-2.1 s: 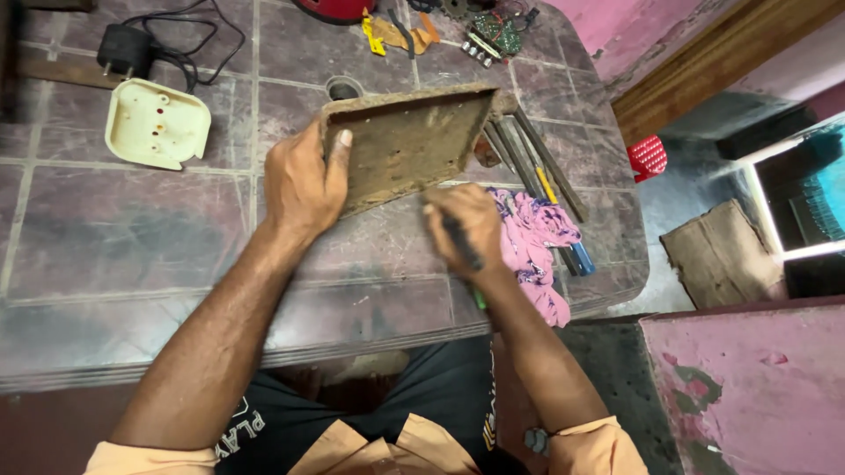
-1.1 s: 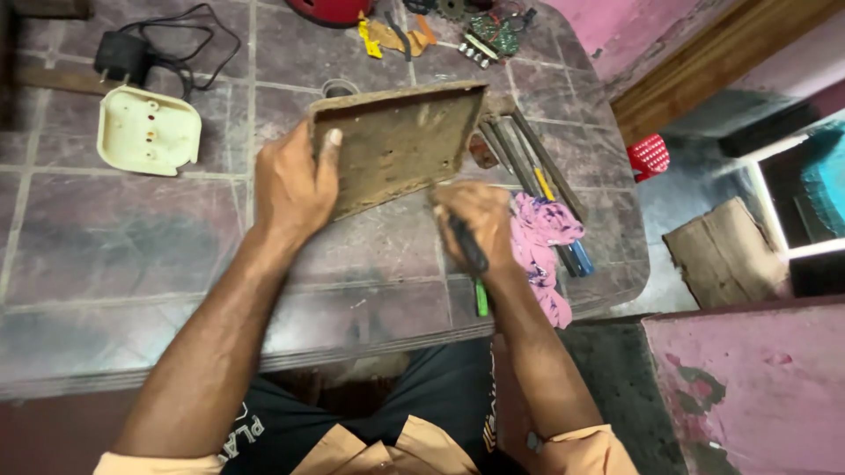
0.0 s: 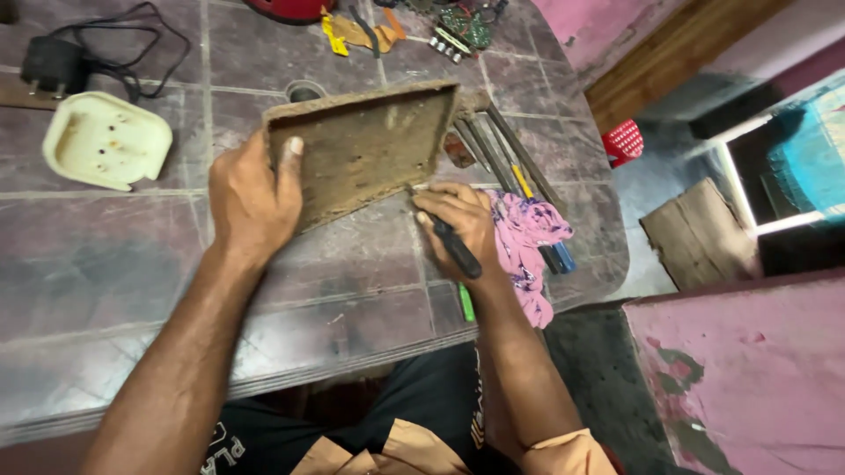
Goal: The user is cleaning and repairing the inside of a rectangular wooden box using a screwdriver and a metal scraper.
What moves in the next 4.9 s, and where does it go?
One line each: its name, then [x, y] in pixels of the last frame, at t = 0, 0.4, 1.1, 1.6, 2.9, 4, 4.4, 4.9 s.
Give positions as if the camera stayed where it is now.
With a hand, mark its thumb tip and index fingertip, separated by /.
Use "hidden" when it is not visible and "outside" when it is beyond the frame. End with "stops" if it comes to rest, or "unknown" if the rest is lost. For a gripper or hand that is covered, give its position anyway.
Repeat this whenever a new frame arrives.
black-handled metal scraper: [444, 234] [447, 234] [456, 223] [437, 237] [448, 227] [439, 233] [438, 243] [509, 228]
left hand: [299, 142]/[293, 129] [301, 141]/[293, 137] [296, 141]/[288, 134] [296, 141]/[288, 133] [304, 142]/[297, 131] [302, 145]/[298, 132] [304, 146]/[297, 133] [295, 137]/[284, 148]
right hand: [421, 217]/[417, 200] [422, 219]/[418, 202] [433, 206]/[431, 190] [406, 220]/[400, 207] [426, 206]/[425, 193] [414, 215]/[410, 198] [407, 220]/[405, 210] [477, 204]/[471, 189]

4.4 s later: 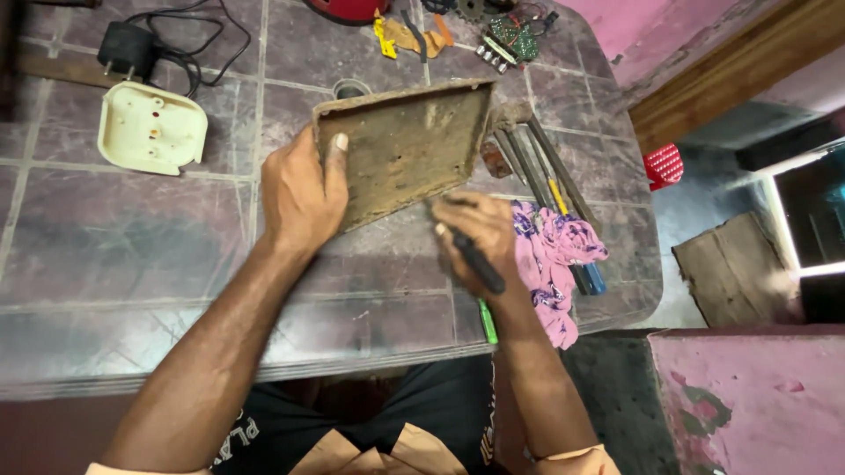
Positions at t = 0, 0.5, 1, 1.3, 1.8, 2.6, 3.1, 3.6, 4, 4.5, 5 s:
rusty rectangular tray-like box: [401, 149] [393, 148] [389, 148] [365, 138] [360, 139] [366, 135] [368, 137] [364, 139] [356, 140] [356, 139] [348, 139]
black-handled metal scraper: [463, 245] [538, 237] [504, 230] [469, 237] [454, 243] [453, 242] [445, 253] [439, 267] [434, 253] [452, 250] [465, 223]
left hand: [341, 138]/[336, 125] [333, 129]/[321, 139] [329, 127]/[319, 128] [303, 122]/[293, 117] [315, 142]/[278, 122] [317, 143]/[276, 116] [316, 145]/[281, 121] [314, 144]/[276, 120] [309, 144]/[278, 120] stops
right hand: [435, 220]/[433, 210] [507, 210]/[502, 194] [472, 220]/[461, 210] [453, 231]/[439, 202] [438, 262]/[433, 215] [439, 253]/[435, 213] [432, 256]/[428, 217] [430, 264]/[417, 231] [427, 259]/[420, 217] [444, 240]/[434, 209] [456, 224]/[454, 189]

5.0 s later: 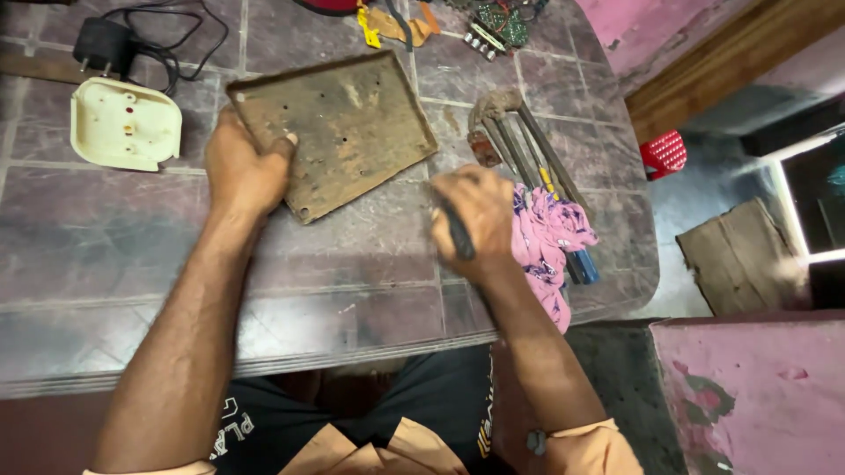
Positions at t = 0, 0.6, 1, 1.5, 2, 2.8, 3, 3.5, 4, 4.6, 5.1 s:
rusty rectangular tray-like box: [335, 133] [345, 131] [347, 122] [346, 124] [343, 122] [347, 123] [345, 122] [348, 126] [347, 138] [368, 144] [365, 147]
black-handled metal scraper: [449, 214] [401, 258] [405, 248] [396, 266] [376, 281] [389, 266] [386, 271] [381, 293] [461, 188] [417, 237] [366, 259]
left hand: [290, 138]/[260, 112] [297, 134]/[255, 101] [296, 134]/[251, 98] [295, 135]/[253, 106] [296, 135]/[247, 109] [296, 135]/[254, 111] [296, 134]/[258, 110] [298, 132]/[258, 114] [294, 138]/[255, 143] [337, 170]/[290, 105] [341, 172]/[293, 110]
right hand: [440, 215]/[437, 179] [395, 271]/[379, 233] [392, 250]/[382, 218] [389, 269]/[370, 237] [369, 291]/[352, 258] [381, 273]/[362, 234] [380, 279]/[358, 242] [370, 295]/[353, 269] [445, 233]/[453, 157] [431, 256]/[413, 219] [387, 292]/[360, 248]

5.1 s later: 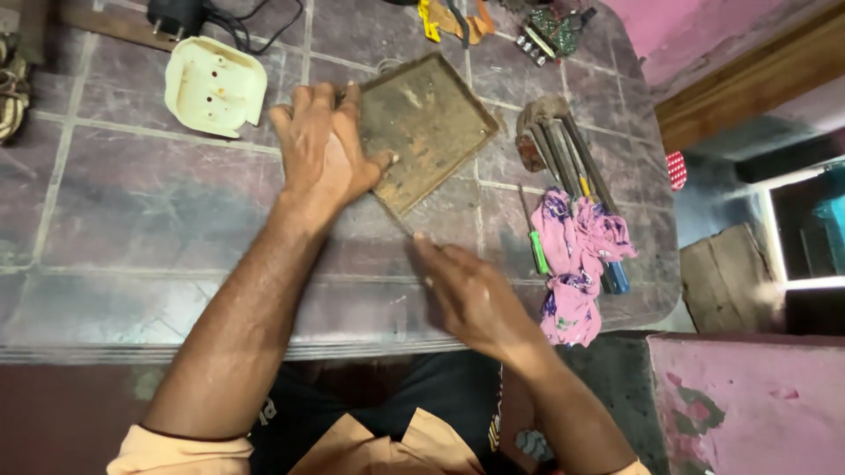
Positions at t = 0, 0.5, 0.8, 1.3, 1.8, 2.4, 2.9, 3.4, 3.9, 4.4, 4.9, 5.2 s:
rusty rectangular tray-like box: [415, 132] [415, 128] [417, 126] [416, 125] [418, 126] [416, 126] [417, 129] [436, 128] [462, 136] [459, 137] [460, 140] [467, 139]
black-handled metal scraper: [420, 245] [431, 235] [449, 222] [500, 173] [523, 159] [434, 233] [486, 221] [462, 257] [472, 242] [446, 272] [450, 281] [481, 258]
left hand: [387, 154]/[347, 85] [387, 154]/[353, 84] [384, 153]/[352, 82] [383, 159]/[350, 86] [384, 157]/[351, 83] [381, 153]/[345, 80] [341, 110]/[321, 90] [363, 92]/[362, 86] [398, 148]/[425, 94] [400, 150]/[425, 102] stops
right hand: [436, 280]/[417, 234] [442, 270]/[427, 226] [455, 243]/[440, 200] [505, 194]/[488, 152] [523, 185]/[521, 150] [447, 261]/[427, 214] [488, 240]/[477, 199] [477, 277]/[460, 248] [480, 261]/[472, 246] [457, 297]/[446, 273] [458, 305]/[448, 284] [488, 282]/[480, 252]

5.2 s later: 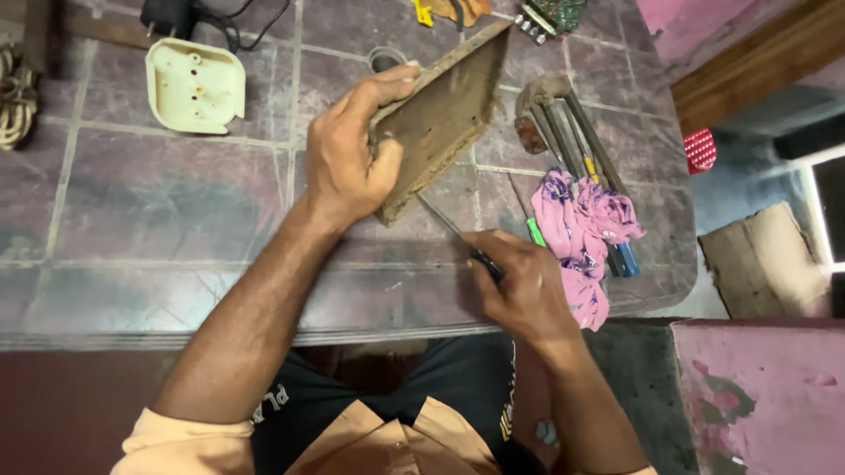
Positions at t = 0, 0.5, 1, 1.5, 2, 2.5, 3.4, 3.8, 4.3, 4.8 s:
rusty rectangular tray-like box: [441, 121] [440, 117] [440, 126] [451, 148] [446, 144] [439, 140] [446, 148] [430, 149] stops
black-handled metal scraper: [469, 243] [454, 254] [480, 224] [500, 181] [486, 182] [481, 174] [479, 223] [446, 221] [417, 216] [426, 216]
left hand: [379, 134]/[397, 85] [385, 138]/[405, 94] [381, 135]/[405, 88] [383, 123]/[404, 90] [384, 120]/[402, 86] [383, 123]/[403, 92] [403, 135]/[406, 63] [378, 124]/[371, 103] [379, 121]/[378, 95] [379, 122]/[378, 94]
right hand: [477, 266]/[467, 237] [465, 278]/[460, 248] [506, 232]/[501, 219] [587, 134]/[552, 164] [577, 130]/[535, 159] [572, 116]/[533, 146] [485, 235]/[489, 214] [461, 233]/[450, 219] [431, 229]/[427, 213] [440, 229]/[437, 212]

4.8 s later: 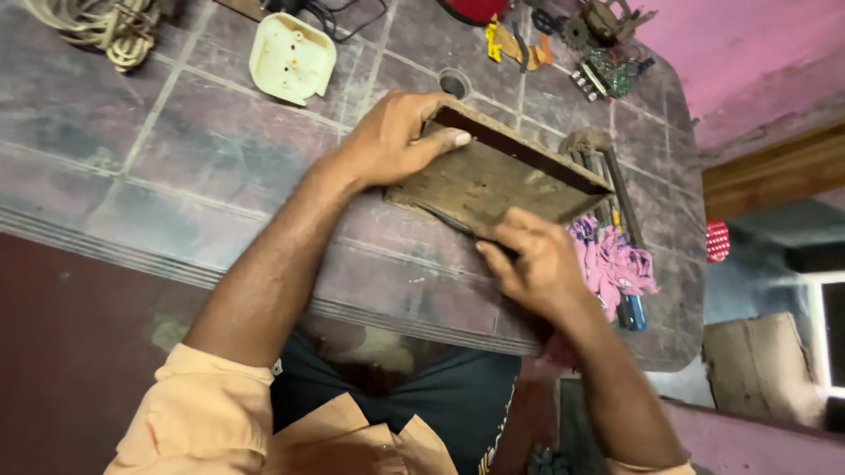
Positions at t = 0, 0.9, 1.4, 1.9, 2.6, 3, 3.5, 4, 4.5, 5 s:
black-handled metal scraper: [474, 234] [467, 220] [479, 225] [453, 232] [463, 236] [549, 256] [561, 252] [562, 251] [552, 257] [551, 250]
right hand: [484, 248]/[484, 232] [474, 231]/[479, 218] [491, 232]/[486, 218] [462, 242]/[470, 233] [473, 253]/[479, 238] [550, 267]/[554, 256] [563, 263]/[566, 250] [562, 263]/[565, 252] [550, 262]/[551, 252] [552, 259]/[554, 247]

